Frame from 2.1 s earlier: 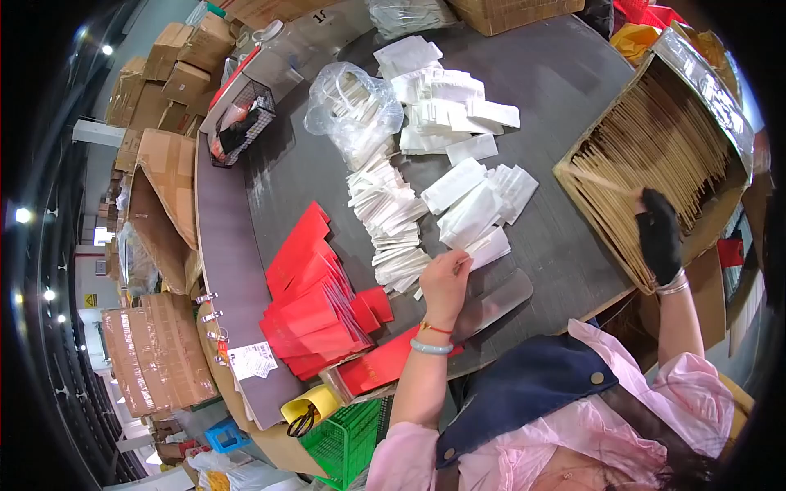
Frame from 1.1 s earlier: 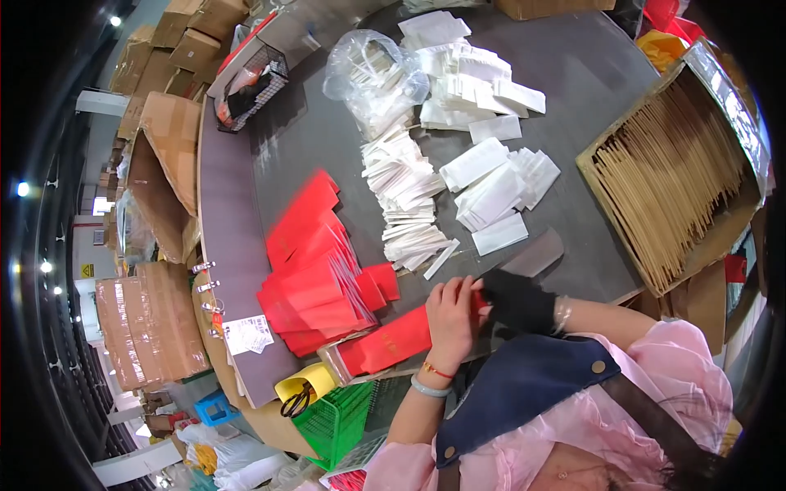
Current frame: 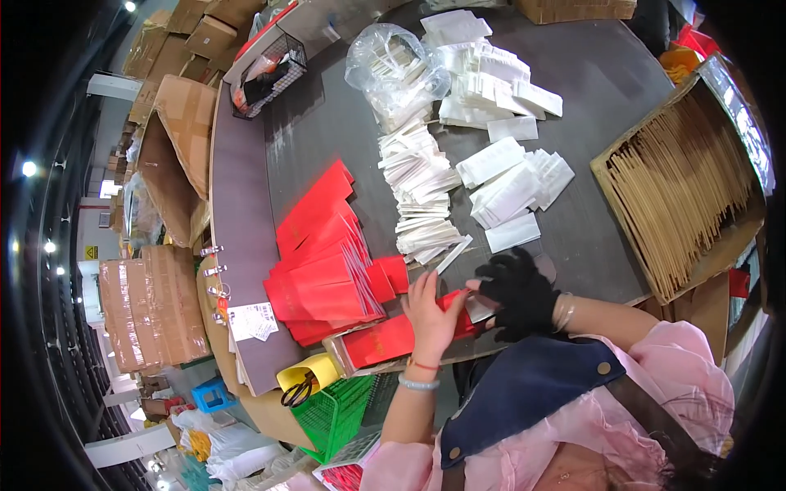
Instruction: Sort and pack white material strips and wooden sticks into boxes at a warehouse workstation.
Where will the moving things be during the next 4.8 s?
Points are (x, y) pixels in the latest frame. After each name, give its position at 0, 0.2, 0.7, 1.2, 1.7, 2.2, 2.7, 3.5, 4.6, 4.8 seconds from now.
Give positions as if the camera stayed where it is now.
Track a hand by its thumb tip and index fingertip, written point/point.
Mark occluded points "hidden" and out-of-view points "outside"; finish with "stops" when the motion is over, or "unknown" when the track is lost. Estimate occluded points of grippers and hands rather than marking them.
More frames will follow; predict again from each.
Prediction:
metal scoop guide: (510, 290) (514, 287) (514, 287) (514, 287) (514, 287) (523, 270) (554, 251) (555, 247) (549, 263) (538, 278)
pile of red paper sleeves: (324, 261) (324, 261) (324, 261) (324, 261) (324, 261) (324, 261) (324, 261) (313, 265) (295, 136) (295, 136)
red paper sleeve: (395, 335) (395, 337) (395, 337) (395, 337) (410, 334) (375, 330) (311, 261) (292, 265) hidden hidden
pair of wooden chopsticks: hidden hidden hidden (543, 248) (512, 282) hidden hidden hidden hidden hidden
folded white napkin: (512, 232) (512, 232) (510, 233) (511, 290) (504, 290) hidden hidden hidden hidden hidden
left hand: (464, 297)/(433, 273) (440, 269)/(432, 265) (488, 246)/(482, 237) (495, 305)/(488, 293) (485, 320)/(471, 285) (439, 317)/(449, 301) (390, 270)/(356, 245) (353, 261)/(314, 260) (422, 286)/(407, 267) (455, 306)/(428, 288)
right hand: (489, 327)/(476, 285) (583, 243)/(590, 213) (674, 221)/(676, 212) (597, 253)/(591, 240) (545, 266)/(547, 261) (539, 297)/(533, 254) (564, 274)/(570, 237) (568, 270)/(574, 233) (563, 284)/(568, 245) (546, 302)/(545, 262)

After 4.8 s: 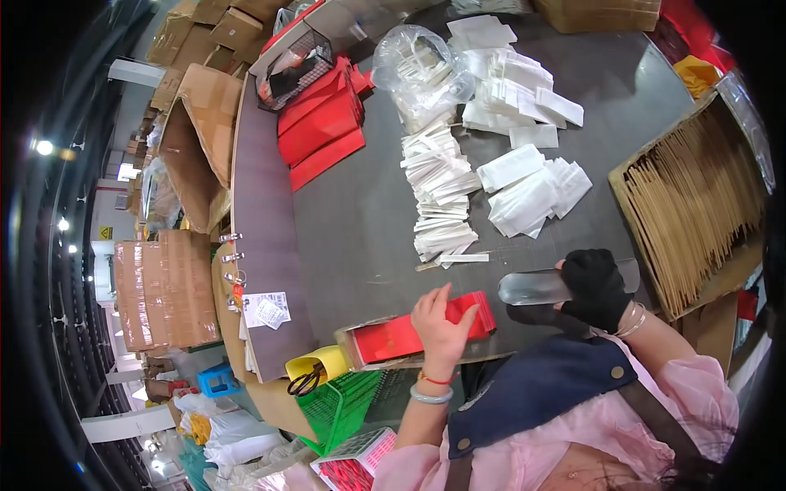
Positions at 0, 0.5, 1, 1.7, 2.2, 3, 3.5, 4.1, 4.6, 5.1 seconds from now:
metal scoop guide: (555, 285) (531, 298) (531, 296) (531, 296) (531, 296) (535, 291) (548, 289) (527, 296) stops
red paper sleeve: (411, 331) (409, 333) (412, 330) (412, 330) (416, 331) (425, 329) (349, 250) stops
pair of wooden chopsticks: hidden hidden hidden (712, 187) (529, 284) hidden hidden hidden hidden hidden
folded white napkin: hidden hidden hidden (527, 228) (523, 299) hidden hidden hidden hidden hidden
left hand: (472, 306)/(447, 286) (483, 313)/(442, 289) (475, 261)/(470, 259) (515, 249)/(506, 239) (499, 320)/(487, 298) (492, 316)/(502, 302) (482, 311)/(441, 288) (455, 270)/(447, 262) (509, 248)/(498, 238) (512, 253)/(501, 241)
right hand: (561, 309)/(563, 269) (525, 325)/(521, 287) (695, 237)/(701, 225) (715, 246)/(719, 238) (584, 285)/(578, 272) (537, 316)/(533, 277) (548, 313)/(550, 274) (581, 264)/(584, 233) (691, 242)/(696, 231) (690, 242)/(693, 235)

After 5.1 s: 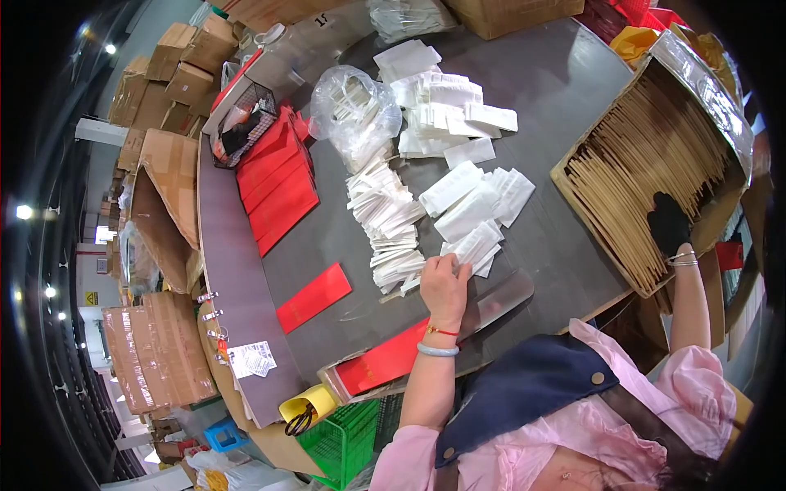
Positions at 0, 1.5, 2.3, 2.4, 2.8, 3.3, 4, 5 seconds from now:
metal scoop guide: (497, 303) (506, 296) (494, 307) (492, 305) (497, 303) (497, 303) (497, 303) (510, 284)
red paper sleeve: (386, 358) (399, 356) (320, 309) (320, 309) (320, 309) (320, 309) (320, 309) hidden
red paper sleeve: hidden hidden (384, 359) (384, 359) (386, 358) (386, 358) (388, 360) (317, 307)
folded white napkin: hidden hidden hidden hidden (478, 251) (474, 252) (476, 313) hidden
left hand: (467, 268)/(454, 259) (469, 336)/(477, 316) (456, 327)/(411, 309) (449, 321)/(415, 300) (436, 282)/(433, 281) (475, 284)/(465, 277) (461, 346)/(440, 314) (413, 323)/(388, 307)
right hand: (653, 213)/(655, 205) (507, 316)/(497, 285) (481, 338)/(473, 302) (473, 342)/(462, 304) (663, 211)/(666, 199) (658, 208)/(661, 190) (528, 292)/(523, 283) (523, 301)/(520, 261)

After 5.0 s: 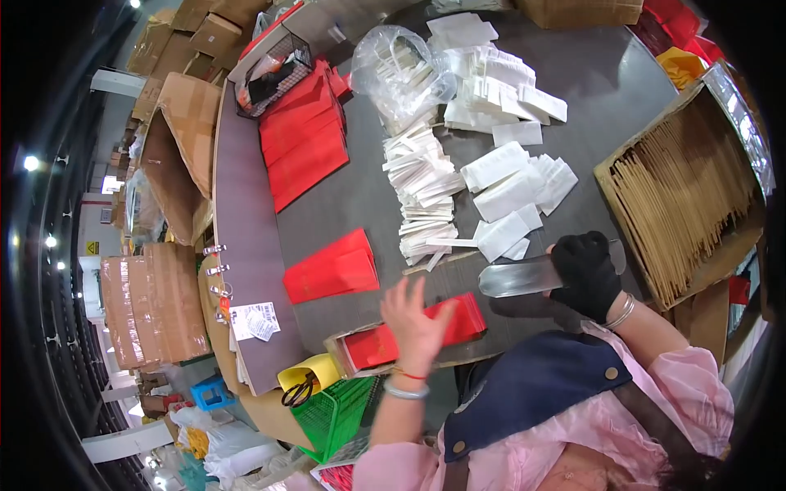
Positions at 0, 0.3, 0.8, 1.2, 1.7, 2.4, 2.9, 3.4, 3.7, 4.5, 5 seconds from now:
metal scoop guide: (540, 274) (530, 290) (510, 296) (517, 293) (517, 293) (517, 293) (517, 293) (542, 260) (535, 280) (520, 291) (520, 291)
red paper sleeve: (399, 336) (395, 339) (397, 337) (392, 337) (392, 337) (392, 337) (409, 334) (356, 297) (330, 269) stops
red paper sleeve: hidden hidden hidden hidden hidden hidden hidden (424, 329) (395, 338) stops
pair of wooden chopsticks: hidden hidden hidden hidden hidden (524, 256) (521, 287) hidden hidden hidden hidden
folded white napkin: hidden hidden hidden (498, 234) (496, 238) (511, 288) (505, 296) hidden hidden hidden hidden
folded white napkin: hidden hidden hidden hidden hidden (511, 225) (511, 225) (511, 225) (511, 225) (515, 225) (519, 266)
left hand: (434, 301)/(410, 280) (473, 314)/(430, 289) (470, 312)/(431, 286) (446, 246)/(442, 236) (478, 249)/(472, 245) (500, 302)/(492, 283) (495, 324)/(483, 287) (421, 302)/(421, 281) (472, 312)/(425, 288) (489, 250)/(482, 245) (503, 285)/(494, 275)
right hand: (551, 293)/(556, 252) (536, 311)/(533, 271) (499, 327)/(494, 290) (658, 228)/(668, 208) (675, 232)/(676, 220) (588, 258)/(580, 246) (540, 282)/(540, 271) (551, 292)/(553, 249) (545, 305)/(547, 264) (682, 230)/(685, 219) (683, 232)/(686, 228)

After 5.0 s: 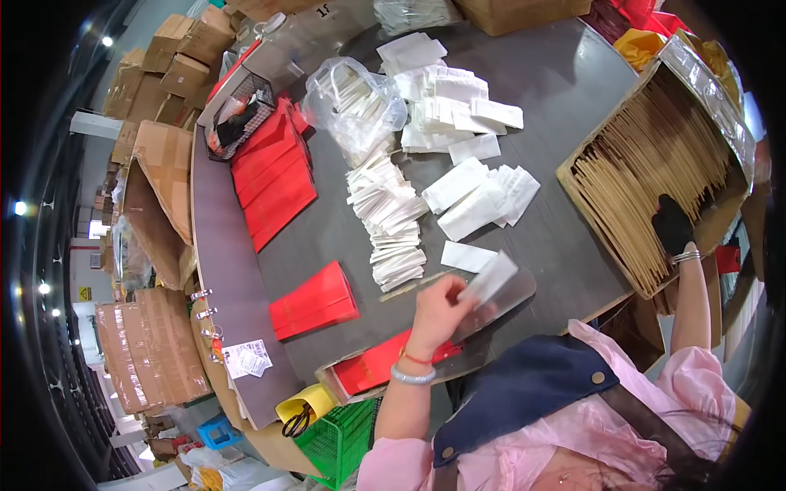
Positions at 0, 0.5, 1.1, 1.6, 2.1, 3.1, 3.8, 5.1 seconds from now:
metal scoop guide: (500, 302) (500, 302) (512, 273) (509, 285) (489, 305) (495, 298) stops
red paper sleeve: (383, 361) (383, 363) (398, 351) (299, 267) stops
red paper sleeve: hidden hidden hidden (383, 361) (381, 361) (383, 363) (383, 363) (399, 355)
pair of wooden chopsticks: hidden hidden hidden hidden hidden hidden (516, 230) (496, 290)
folded white napkin: (489, 280) (483, 309) hidden hidden hidden hidden hidden hidden
folded white napkin: (467, 257) (467, 257) (467, 257) (467, 257) (467, 257) (478, 264) (469, 287) (479, 306)
left hand: (476, 300)/(466, 291) (458, 347)/(439, 317) (470, 324)/(463, 292) (437, 327)/(400, 308) (444, 319)/(407, 299) (467, 263)/(468, 255) (466, 305)/(461, 292) (473, 333)/(454, 298)
right hand: (660, 214)/(662, 210) (561, 281)/(551, 273) (481, 326)/(474, 301) (522, 303)/(517, 264) (478, 335)/(465, 300) (668, 215)/(674, 204) (574, 240)/(561, 228) (519, 277)/(515, 270)

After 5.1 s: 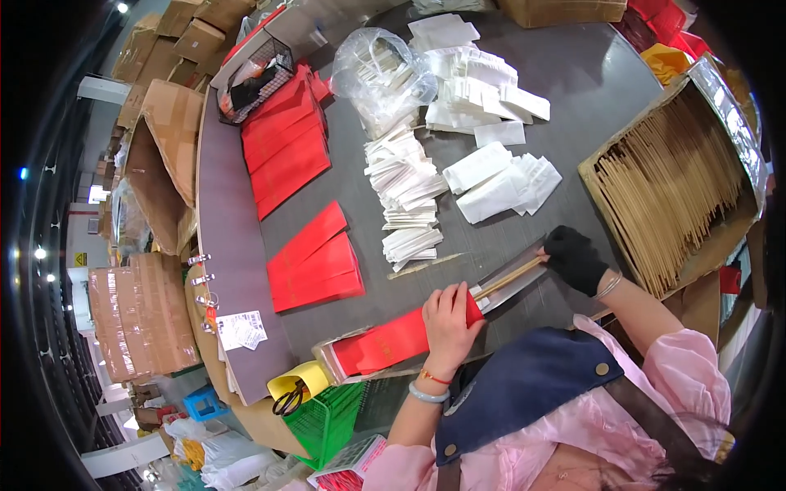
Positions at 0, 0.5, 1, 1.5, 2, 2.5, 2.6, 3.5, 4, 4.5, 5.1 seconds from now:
metal scoop guide: (511, 281) (522, 261) (519, 288) (501, 294) (501, 294) (501, 294) (501, 294) (501, 294) (527, 260) (527, 261) (498, 297)
red paper sleeve: (405, 335) (364, 308) (314, 267) (314, 267) (314, 267) (314, 267) (314, 267) (314, 267) (314, 267) hidden hidden
red paper sleeve: hidden hidden hidden (385, 342) (385, 342) (385, 342) (385, 342) (393, 340) (403, 331) (311, 284) (321, 277)
red paper sleeve: hidden hidden hidden hidden hidden hidden hidden hidden hidden (410, 331) (390, 338)
pair of wooden chopsticks: hidden hidden hidden hidden hidden (674, 174) (662, 168) (508, 289) hidden hidden hidden
folded white napkin: hidden hidden hidden hidden hidden (491, 198) (492, 198) (499, 293) hidden hidden hidden
left hand: (482, 319)/(467, 282) (425, 307)/(427, 291) unknown
right hand: (533, 267)/(530, 259) (535, 285)/(535, 244) (526, 308)/(522, 267) (589, 243)/(594, 213) (667, 226)/(668, 215) (681, 218)/(687, 211) (675, 217)/(680, 209) (549, 277)/(544, 267) (500, 306)/(492, 279) (545, 281)/(545, 239) (503, 306)/(494, 264)

